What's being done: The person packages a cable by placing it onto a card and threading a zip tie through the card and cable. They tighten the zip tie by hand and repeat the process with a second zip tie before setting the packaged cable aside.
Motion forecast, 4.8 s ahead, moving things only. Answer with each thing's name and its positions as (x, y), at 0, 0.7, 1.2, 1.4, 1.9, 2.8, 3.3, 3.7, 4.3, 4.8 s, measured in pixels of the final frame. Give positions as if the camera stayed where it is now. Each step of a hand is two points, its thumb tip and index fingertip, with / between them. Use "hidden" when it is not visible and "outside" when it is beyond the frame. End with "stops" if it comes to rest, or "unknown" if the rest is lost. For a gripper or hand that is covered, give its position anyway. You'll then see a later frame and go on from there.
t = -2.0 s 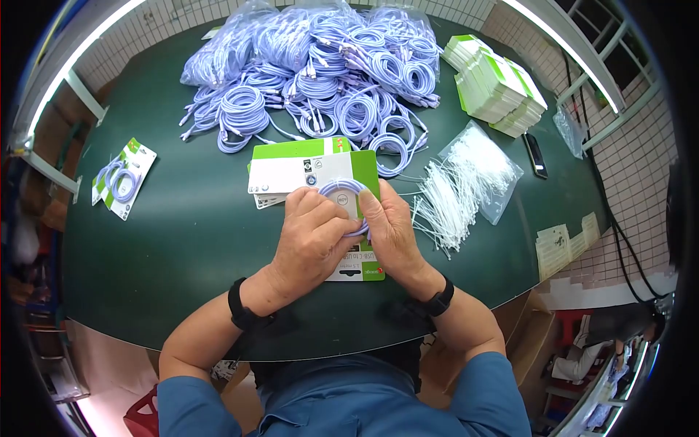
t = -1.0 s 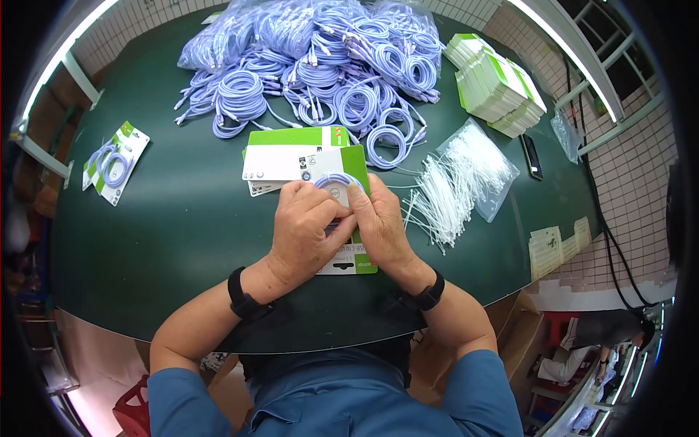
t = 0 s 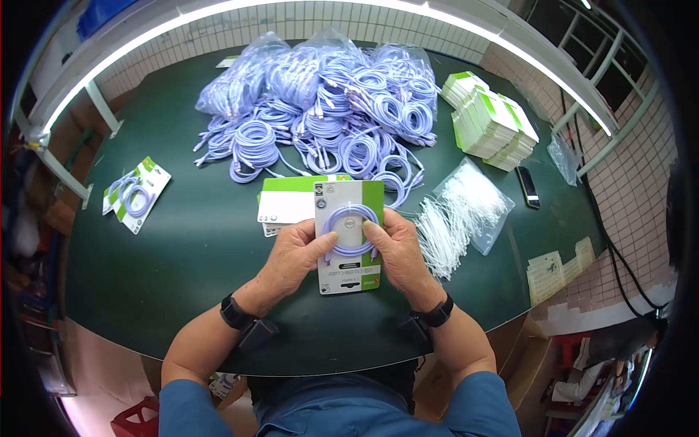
green and white card with attached purple cable: (349, 236) (168, 175) (143, 196) stops
coiled purple cable: (256, 140) (256, 140) (256, 140) (257, 140) (250, 123) (340, 234) (355, 219) (363, 213) (339, 231) (338, 238)
left hand: (336, 233)/(346, 232) (148, 189)/(153, 185) (232, 169)/(229, 149) (247, 155)/(255, 134) (254, 127)/(257, 132) (321, 218)/(340, 218) (335, 237)/(349, 208) (346, 239)/(363, 235) (298, 212)/(327, 199) (296, 201)/(327, 193)
right hand: (366, 224)/(357, 217) (358, 227)/(348, 232) (346, 244)/(340, 246) (347, 244)/(341, 245) (347, 242)/(339, 242) (358, 232)/(354, 208) (357, 241)/(359, 207) (399, 206)/(382, 206) (373, 219)/(352, 204) (372, 220)/(349, 208)

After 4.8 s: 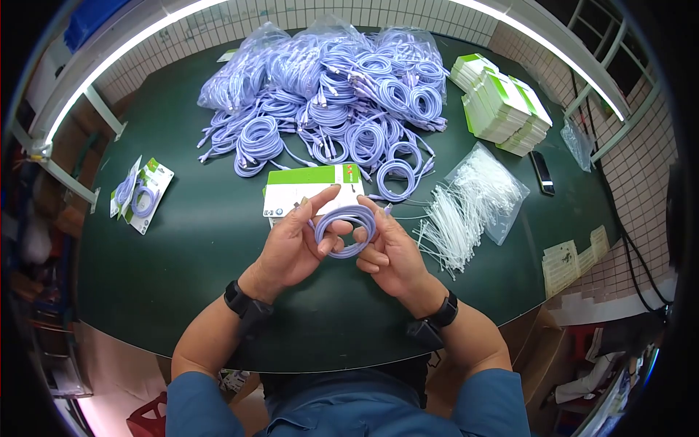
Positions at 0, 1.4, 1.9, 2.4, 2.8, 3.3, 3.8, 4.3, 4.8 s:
coiled purple cable: (345, 232) (338, 239) (346, 230) (351, 232) (348, 236) (339, 246) (356, 226) (344, 236) (343, 245)
left hand: (300, 195)/(332, 185) (346, 231)/(345, 207) (350, 224)/(349, 204) (349, 228)/(355, 201) (345, 230)/(348, 206) (339, 237)/(342, 228) (345, 217)/(344, 202) (323, 208)/(342, 206) (334, 219)/(347, 217)
right hand: (381, 211)/(356, 199) (362, 230)/(353, 209) (365, 222)/(350, 207) (365, 221)/(351, 211) (350, 237)/(354, 204) (350, 238)/(345, 212) (371, 214)/(363, 205) (365, 219)/(347, 228) (360, 229)/(352, 248)

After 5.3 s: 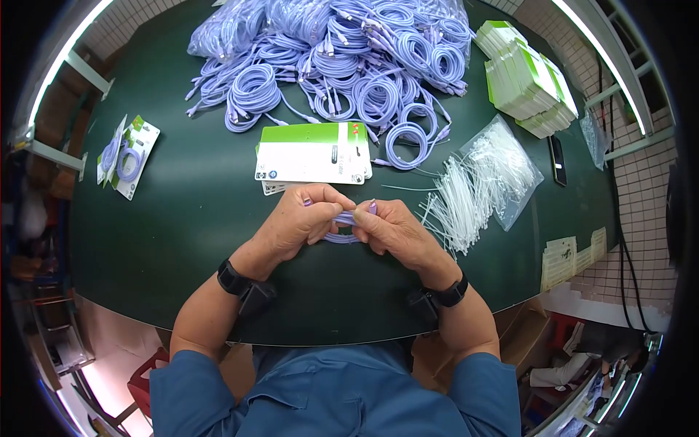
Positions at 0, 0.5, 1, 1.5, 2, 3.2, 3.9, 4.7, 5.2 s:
coiled purple cable: (342, 225) (341, 224) (345, 229) (347, 215) (361, 182) (355, 183) (367, 204) (385, 171) (396, 156)
left hand: (340, 207)/(348, 208) (354, 217)/(351, 218) (349, 233)/(353, 209) (355, 223)/(361, 172) (384, 246)/(398, 189) (357, 227)/(364, 220) (356, 244)/(368, 238) (311, 185)/(314, 124) (313, 149)/(310, 144)
right hand: (354, 212)/(356, 234) (346, 226)/(352, 233) (344, 238)/(359, 239) (362, 219)/(366, 237) (382, 189)/(366, 209) (363, 225)/(354, 195) (380, 249)/(385, 234) (384, 205)/(392, 199) (405, 193)/(408, 191)

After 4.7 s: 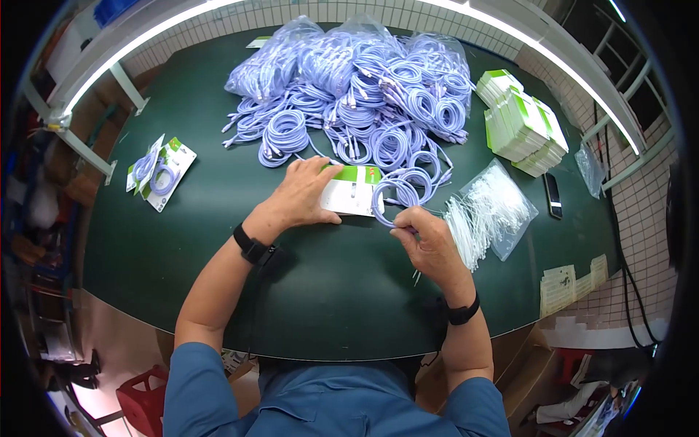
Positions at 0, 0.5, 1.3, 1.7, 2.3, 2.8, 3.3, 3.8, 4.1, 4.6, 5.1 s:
coiled purple cable: (395, 203) (404, 193) (396, 198) (375, 215) (377, 223) (365, 224) (357, 226) (361, 223) (359, 225) (359, 223) (350, 215)
green and white packaging card: (344, 191) (340, 198) (353, 250) (344, 255) (367, 231) (359, 230) (348, 233) (354, 230) (353, 232) (355, 227) (355, 222)
left hand: (332, 217)/(337, 165) (336, 186)/(333, 182) (367, 249)/(373, 234) (344, 256)/(359, 261) (367, 258)/(378, 243) (365, 248)/(371, 231) (353, 235)/(354, 220) (352, 224)/(362, 212) (353, 239)/(355, 229) (349, 230)/(349, 216) (342, 216)/(340, 208)
right hand: (394, 231)/(401, 226) (412, 223)/(414, 221) (393, 217)/(396, 218) (369, 242)/(378, 235) (378, 258)/(381, 247) (367, 259)/(369, 246) (356, 264)/(356, 247) (358, 257)/(358, 243) (358, 256)/(360, 246) (354, 258)/(357, 245) (430, 211)/(435, 207)

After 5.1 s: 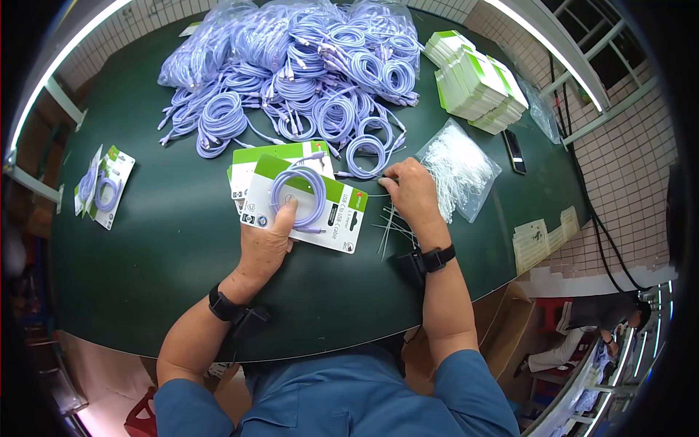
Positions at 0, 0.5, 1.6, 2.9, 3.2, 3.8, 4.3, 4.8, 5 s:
coiled purple cable: (299, 197) (308, 218) (412, 310) (413, 304) (418, 297) (312, 178) (316, 177) stops
green and white packaging card: (305, 204) (311, 218) (354, 304) (353, 301) (358, 302) (316, 178) stops
white zip tie: (381, 180) (391, 160) (381, 263) (360, 264) (350, 255) hidden hidden hidden (320, 224)
left hand: (290, 200)/(287, 190) (302, 230)/(299, 211) (333, 305)/(353, 292) (333, 297)/(350, 284) (342, 295)/(356, 281) (306, 184)/(303, 177) (311, 183)/(305, 178) (319, 185)/(312, 179) (318, 185)/(312, 178)
right hand: (386, 180)/(391, 175) (383, 170)/(389, 168) (359, 274)/(365, 267) (353, 275)/(351, 269) (354, 272)/(348, 265) (334, 234)/(341, 227) (325, 239)/(324, 238) (340, 211)/(338, 206) (339, 213)/(335, 207)

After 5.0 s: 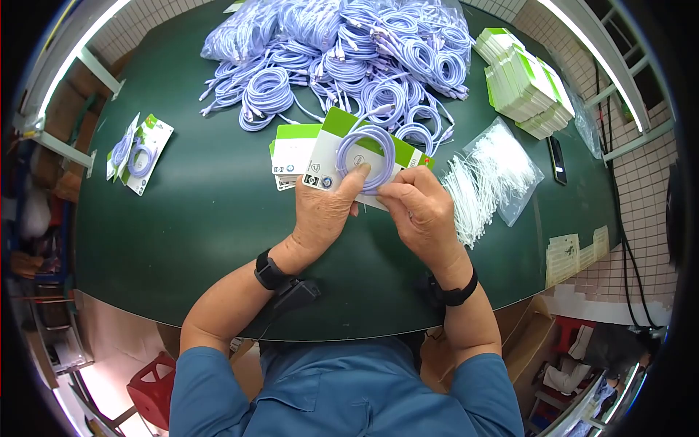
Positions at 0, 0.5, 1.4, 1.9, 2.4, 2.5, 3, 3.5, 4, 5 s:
coiled purple cable: (366, 158) (367, 160) (372, 160) (373, 160) (383, 163) (383, 163) (385, 161) (386, 152) (382, 150) (385, 158)
green and white packaging card: (367, 161) (369, 163) (376, 164) (379, 163) (382, 164) (383, 165) (384, 163) (385, 153) (382, 150) (385, 159)
white zip tie: (365, 208) (365, 209) (358, 214) (366, 208) (369, 203) (368, 204) (368, 207) (376, 216) (376, 220) (396, 220)
right hand: (383, 198)/(381, 192) (376, 205)/(373, 198) (362, 216)/(366, 209) (373, 202)/(374, 195) (377, 203)/(376, 197) (375, 203)/(374, 197) (375, 200)/(376, 195) (375, 205)/(378, 201) (369, 210)/(376, 208) (384, 202)/(397, 200)

